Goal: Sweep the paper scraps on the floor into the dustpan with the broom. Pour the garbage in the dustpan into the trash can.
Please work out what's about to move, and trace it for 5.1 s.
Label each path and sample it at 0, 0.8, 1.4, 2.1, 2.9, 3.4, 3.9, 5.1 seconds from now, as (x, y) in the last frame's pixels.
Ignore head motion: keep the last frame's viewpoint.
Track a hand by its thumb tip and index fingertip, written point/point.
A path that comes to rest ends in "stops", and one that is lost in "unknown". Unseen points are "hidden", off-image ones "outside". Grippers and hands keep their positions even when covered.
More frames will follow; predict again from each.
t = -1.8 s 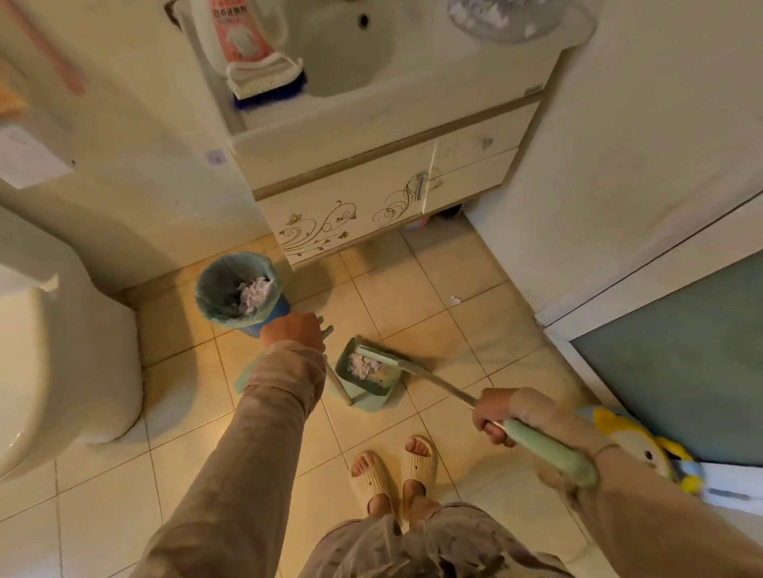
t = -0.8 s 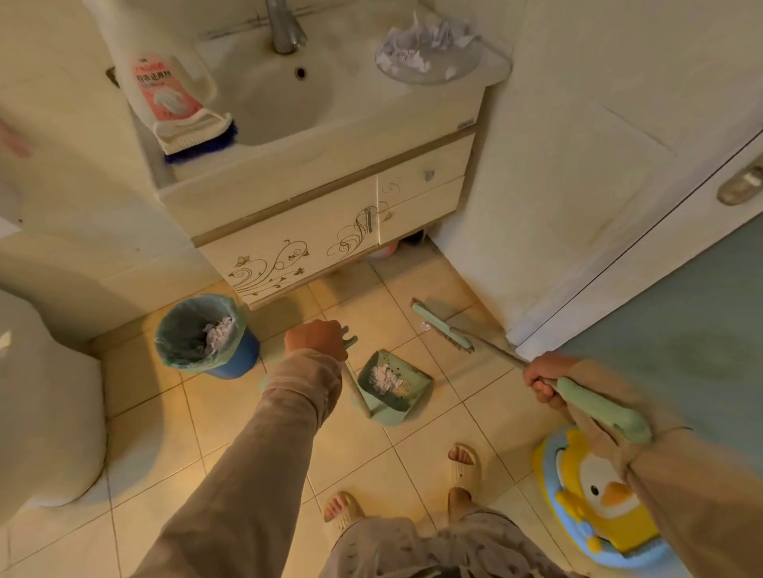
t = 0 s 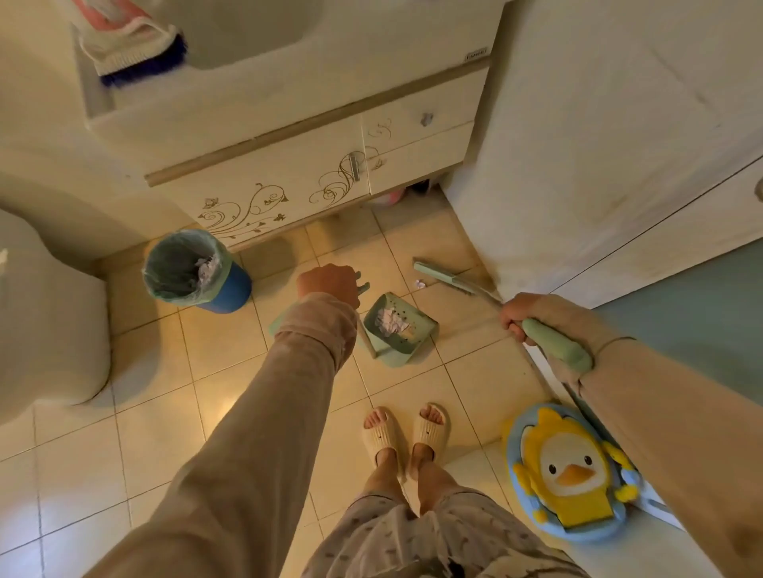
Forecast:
mint green broom: (490, 298) (481, 314) (481, 381) (461, 352) (429, 387) (308, 428) (279, 395) (248, 407)
mint green long-handled dustpan: (396, 330) (385, 339) (377, 344) (375, 354) (332, 425) (157, 473) (58, 449) outside
pile of paper scraps: (392, 321) (379, 328) (373, 329) (372, 343) (320, 430) (127, 492) (12, 471) outside
left hand: (350, 293)/(342, 285) (356, 309)/(347, 298) (352, 293)/(348, 288) (308, 391)/(301, 385) (292, 569)/(288, 556) outside outside (6, 502)/outside
right hand: (513, 326)/(512, 328) (506, 340)/(503, 346) (511, 419)/(521, 428) (475, 371)/(478, 380) (427, 382)/(433, 387) (330, 438)/(325, 441) (294, 396)/(285, 396) (263, 423)/(262, 423)

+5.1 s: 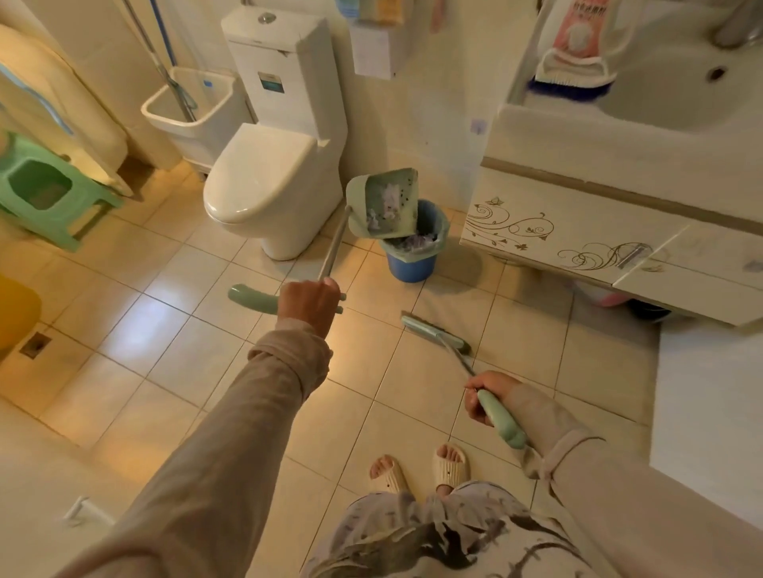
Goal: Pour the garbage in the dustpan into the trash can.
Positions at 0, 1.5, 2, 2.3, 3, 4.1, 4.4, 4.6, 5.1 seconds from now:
mint green broom: (466, 368) (467, 367) (473, 365) (480, 369) (481, 371) (467, 375) (456, 378) (448, 381) (426, 364)
mint green long-handled dustpan: (383, 205) (404, 214) (399, 192) (408, 213) (404, 215) (346, 218) (315, 287) (316, 345) (320, 382)
pile of paper scraps: (386, 209) (400, 231) (409, 233) (411, 245) stops
left hand: (323, 296)/(317, 280) (325, 287)/(324, 269) (330, 262)/(321, 245) (344, 287)/(343, 267) (334, 292)/(350, 268) (283, 326)/(290, 315) (280, 387)/(275, 382) (277, 411)/(273, 407) (269, 386)/(265, 380)
right hand: (464, 389)/(470, 388) (465, 399)/(472, 398) (475, 396)/(482, 394) (480, 400)/(488, 395) (484, 404)/(491, 400) (474, 409)/(477, 407) (463, 411)/(466, 410) (453, 412)/(454, 412) (426, 379)/(429, 387)

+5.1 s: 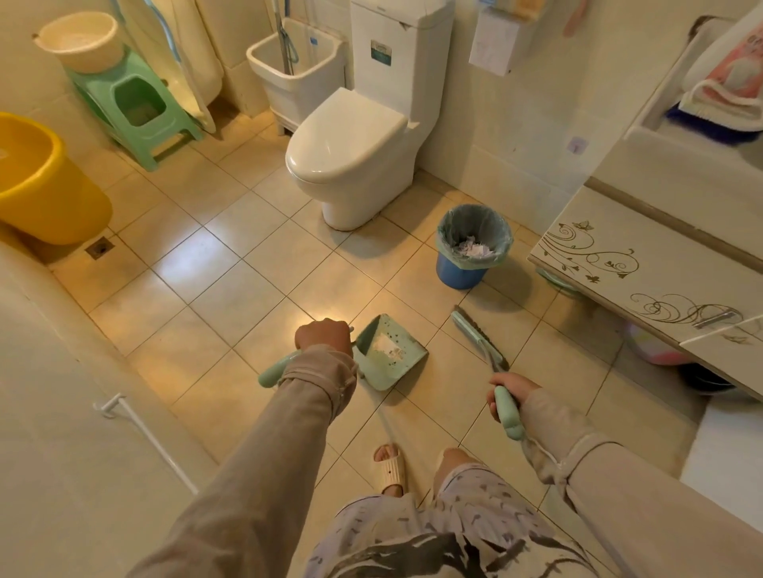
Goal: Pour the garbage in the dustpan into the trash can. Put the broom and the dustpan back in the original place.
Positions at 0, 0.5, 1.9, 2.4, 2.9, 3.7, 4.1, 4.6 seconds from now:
mint green broom: (495, 367) (497, 328) (235, 232) (157, 154) (102, 85) (92, 29) outside hidden
mint green long-handled dustpan: (386, 354) (404, 324) (138, 281) (94, 208) (47, 139) (67, 57) (90, 32) outside
left hand: (340, 344)/(335, 337) (360, 332)/(350, 328) (56, 290)/(43, 298) (12, 221)/(0, 227) outside (20, 47)/(16, 48) (54, 15)/(53, 19) outside
right hand: (489, 382)/(494, 390) (490, 331)/(496, 335) (250, 204)/(245, 201) (170, 131)/(163, 124) (108, 77)/(113, 76) (114, 17)/(102, 4) outside unknown

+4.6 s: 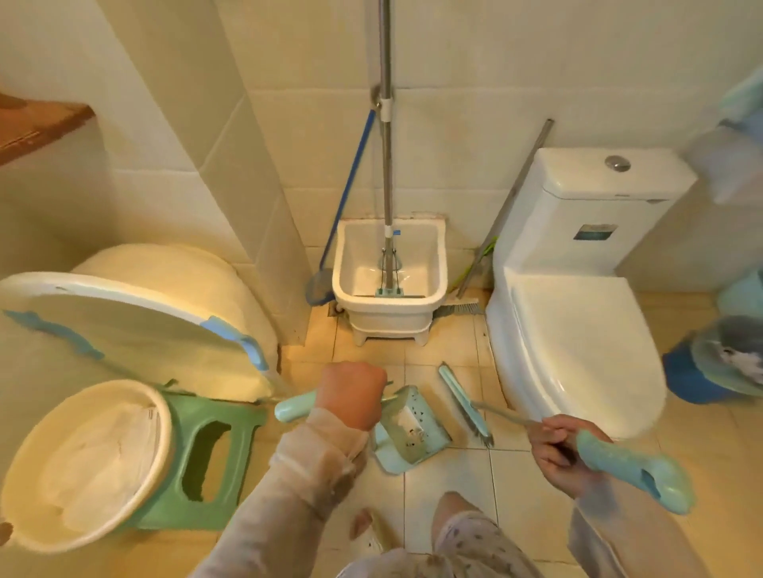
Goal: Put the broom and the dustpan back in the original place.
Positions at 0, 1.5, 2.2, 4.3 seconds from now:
mint green broom: hidden (512, 241) (509, 226) (519, 169)
mint green long-handled dustpan: (409, 431) (472, 247) (480, 236) (491, 208)
left hand: (368, 386)/(366, 382) (496, 200)/(504, 204) (519, 186)/(520, 190) (489, 159)/(501, 158)

